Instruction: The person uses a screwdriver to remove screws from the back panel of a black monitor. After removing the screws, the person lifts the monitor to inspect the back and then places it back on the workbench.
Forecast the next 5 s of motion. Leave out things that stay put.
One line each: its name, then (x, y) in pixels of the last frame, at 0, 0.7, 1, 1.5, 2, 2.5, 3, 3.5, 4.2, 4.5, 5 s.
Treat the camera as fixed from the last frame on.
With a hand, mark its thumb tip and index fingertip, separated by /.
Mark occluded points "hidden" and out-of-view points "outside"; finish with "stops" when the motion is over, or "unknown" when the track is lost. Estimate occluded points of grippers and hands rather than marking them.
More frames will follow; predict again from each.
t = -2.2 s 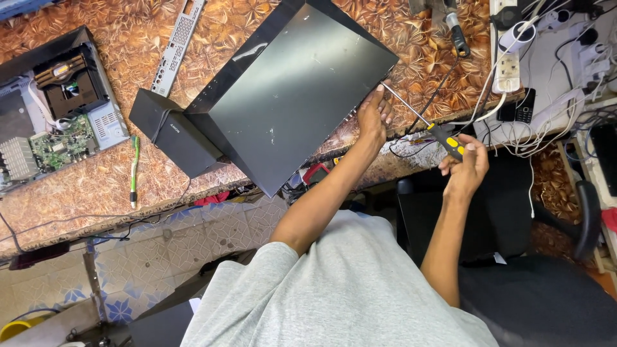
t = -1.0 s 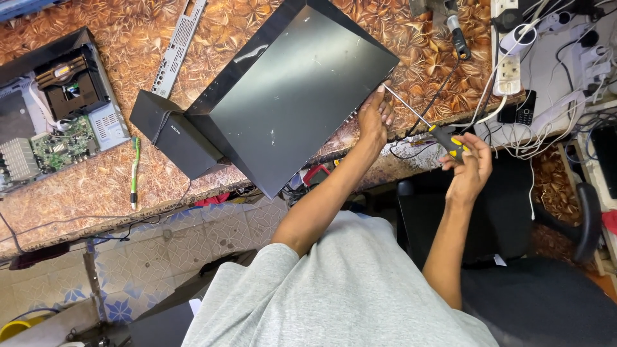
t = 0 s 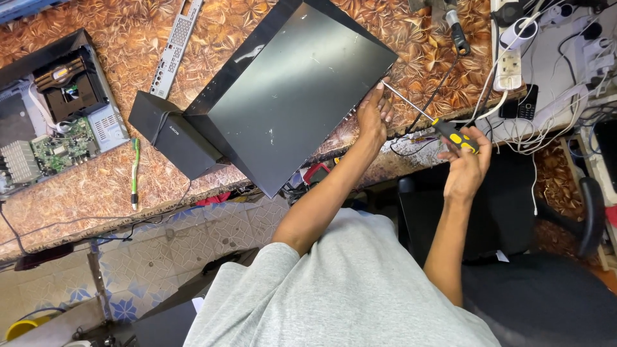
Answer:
black and yellow screwdriver: (439, 123) (438, 125) (438, 125) (431, 128) (484, 145) (443, 110) stops
left hand: (381, 87)/(386, 80) (382, 88)/(386, 79) (384, 84)/(387, 80) (383, 81)/(380, 83) (382, 100)/(390, 97) (393, 79)/(400, 84) (401, 75)/(407, 76) (402, 74)/(405, 75) (398, 74)/(404, 72) (397, 72)/(402, 72) (393, 71)/(396, 74)
right hand: (464, 150)/(472, 130) (463, 147)/(471, 132) (456, 152)/(471, 132) (461, 146)/(460, 139) (516, 176)/(512, 170) (478, 128)/(478, 125) (479, 124)/(477, 122) (486, 117)/(472, 123) (468, 122)/(478, 115) (470, 127)/(481, 113) (477, 123)/(480, 112)

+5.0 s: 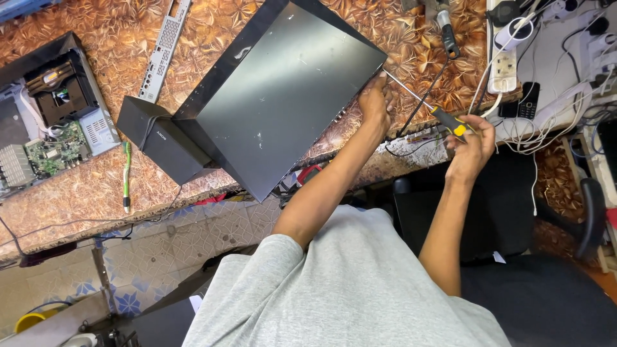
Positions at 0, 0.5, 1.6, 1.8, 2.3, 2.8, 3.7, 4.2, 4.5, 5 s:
black flat Sony device (monitor): (280, 94) (278, 94) (278, 95) (278, 96) (278, 96) (277, 93) (271, 97) (272, 96) (274, 107) (266, 122)
black and yellow screwdriver: (435, 110) (433, 112) (435, 108) (439, 105) (436, 111) (441, 119) (361, 87) (359, 45) (386, 89) (363, 154)
left hand: (383, 75)/(386, 78) (383, 73)/(387, 76) (383, 74)/(384, 76) (383, 75)/(385, 76) (385, 70)/(385, 76) (385, 68)/(386, 71) (293, 204)/(296, 213) (271, 196)/(249, 187) (248, 208)/(230, 190) (202, 196)/(186, 190)
right hand: (468, 129)/(472, 117) (477, 126)/(468, 119) (472, 126)/(475, 114) (463, 133)/(477, 115) (462, 134)/(474, 118) (465, 143)/(474, 135) (368, 112)/(358, 97) (365, 75)/(365, 62) (383, 120)/(382, 107) (364, 182)/(362, 167)

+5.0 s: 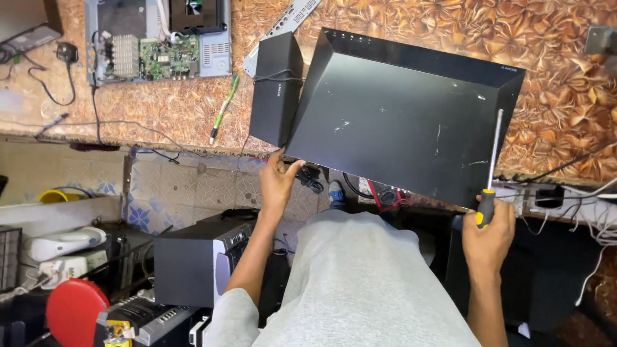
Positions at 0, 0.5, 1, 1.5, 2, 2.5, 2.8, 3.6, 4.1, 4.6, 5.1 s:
black flat Sony device (monitor): (403, 116) (397, 122) (418, 132) (435, 157) (443, 174) (442, 176) (440, 176) (438, 178) (438, 179) (437, 176) (432, 172)
black and yellow screwdriver: (489, 188) (449, 213) (571, 228) (586, 231) outside outside outside outside outside outside (613, 199)
left hand: (303, 162)/(284, 148) (304, 158)/(300, 163) (447, 214)/(449, 234) (430, 231)/(460, 240) (438, 245)/(470, 256) (438, 246)/(471, 257) (437, 245)/(469, 257) (436, 246)/(468, 256) (436, 246)/(468, 257) (438, 243)/(468, 254) (435, 244)/(458, 255)
right hand: (477, 215)/(481, 199) (441, 236)/(450, 222) (570, 257)/(581, 232) outside outside outside outside outside outside outside outside

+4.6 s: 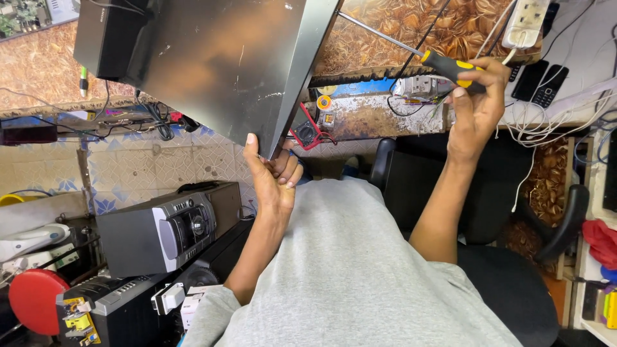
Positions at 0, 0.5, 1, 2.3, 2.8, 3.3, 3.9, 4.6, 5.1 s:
black flat Sony device (monitor): (231, 64) (230, 61) (231, 57) (231, 54) (233, 54) (237, 51) (239, 47) (240, 39) (240, 39)
black and yellow screwdriver: (424, 56) (422, 59) (422, 58) (418, 68) (420, 66) (421, 63) (422, 61) (451, 87) (368, 86)
left hand: (251, 136)/(291, 145) (254, 139)/(287, 149) (254, 142)/(292, 150) (257, 143)/(294, 150) (261, 142)/(296, 151) (274, 139)/(307, 144) (279, 135)/(309, 143) (285, 125)/(316, 137) (286, 125)/(314, 138)
right hand: (457, 85)/(460, 78) (489, 67)/(474, 61) (494, 74)/(473, 65) (463, 98)/(473, 68) (474, 75)/(463, 76) (473, 76)/(466, 68) (463, 75)/(468, 65) (528, 79)/(516, 85) (358, 17)/(352, 36)

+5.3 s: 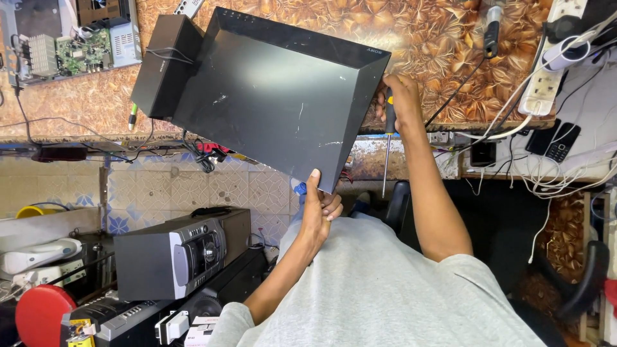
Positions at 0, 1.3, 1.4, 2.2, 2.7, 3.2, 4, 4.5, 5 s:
black flat Sony device (monitor): (283, 96) (293, 78) (296, 74) (273, 79) (257, 77) (249, 78) (227, 61) (236, 106) (234, 168)
black and yellow screwdriver: (389, 132) (417, 172) (420, 179) (315, 168) (298, 156) (323, 125) (322, 158) (326, 183) (322, 215)
left hand: (314, 171)/(333, 189) (370, 133)/(382, 160) (381, 124)/(392, 158) (253, 143)/(264, 167) (194, 132)/(206, 149) (238, 165)/(222, 169) (266, 132)/(276, 135) (219, 122)/(224, 115) (263, 167)/(271, 175)
right hand: (385, 76)/(380, 89) (415, 123)/(414, 120) (417, 129)/(416, 128) (305, 168)/(306, 166) (288, 146)/(300, 148) (320, 120)/(322, 129) (311, 151)/(322, 138) (320, 150)/(351, 143) (354, 236)/(359, 223)

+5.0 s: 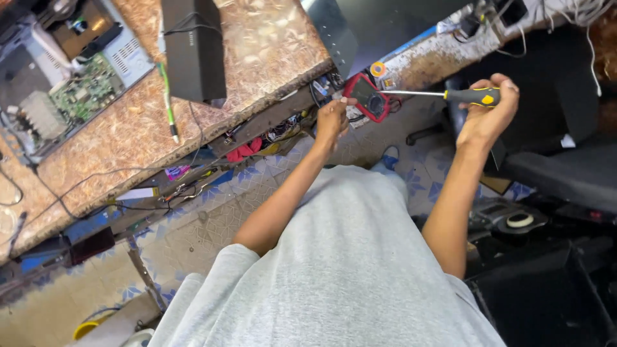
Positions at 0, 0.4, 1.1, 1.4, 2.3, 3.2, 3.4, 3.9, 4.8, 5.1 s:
black flat Sony device (monitor): (381, 27) (381, 27) (379, 69) (390, 72) (406, 82) outside outside outside outside outside
black and yellow screwdriver: (448, 95) (409, 135) (400, 134) (407, 133) (403, 131) outside outside outside stops
left hand: (345, 98)/(355, 103) (380, 90)/(394, 96) (381, 77)/(391, 76) (381, 79)/(392, 82) (386, 82)/(392, 92) (284, 61)/(297, 81) (282, 63)/(296, 80) (381, 33)/(375, 62) (334, 98)/(287, 110) (337, 98)/(284, 110)
right hand: (507, 86)/(496, 77) (443, 154)/(437, 153) (422, 159)/(416, 154) (416, 160)/(421, 154) (416, 155)/(411, 146) (467, 11)/outside outside outside outside outside

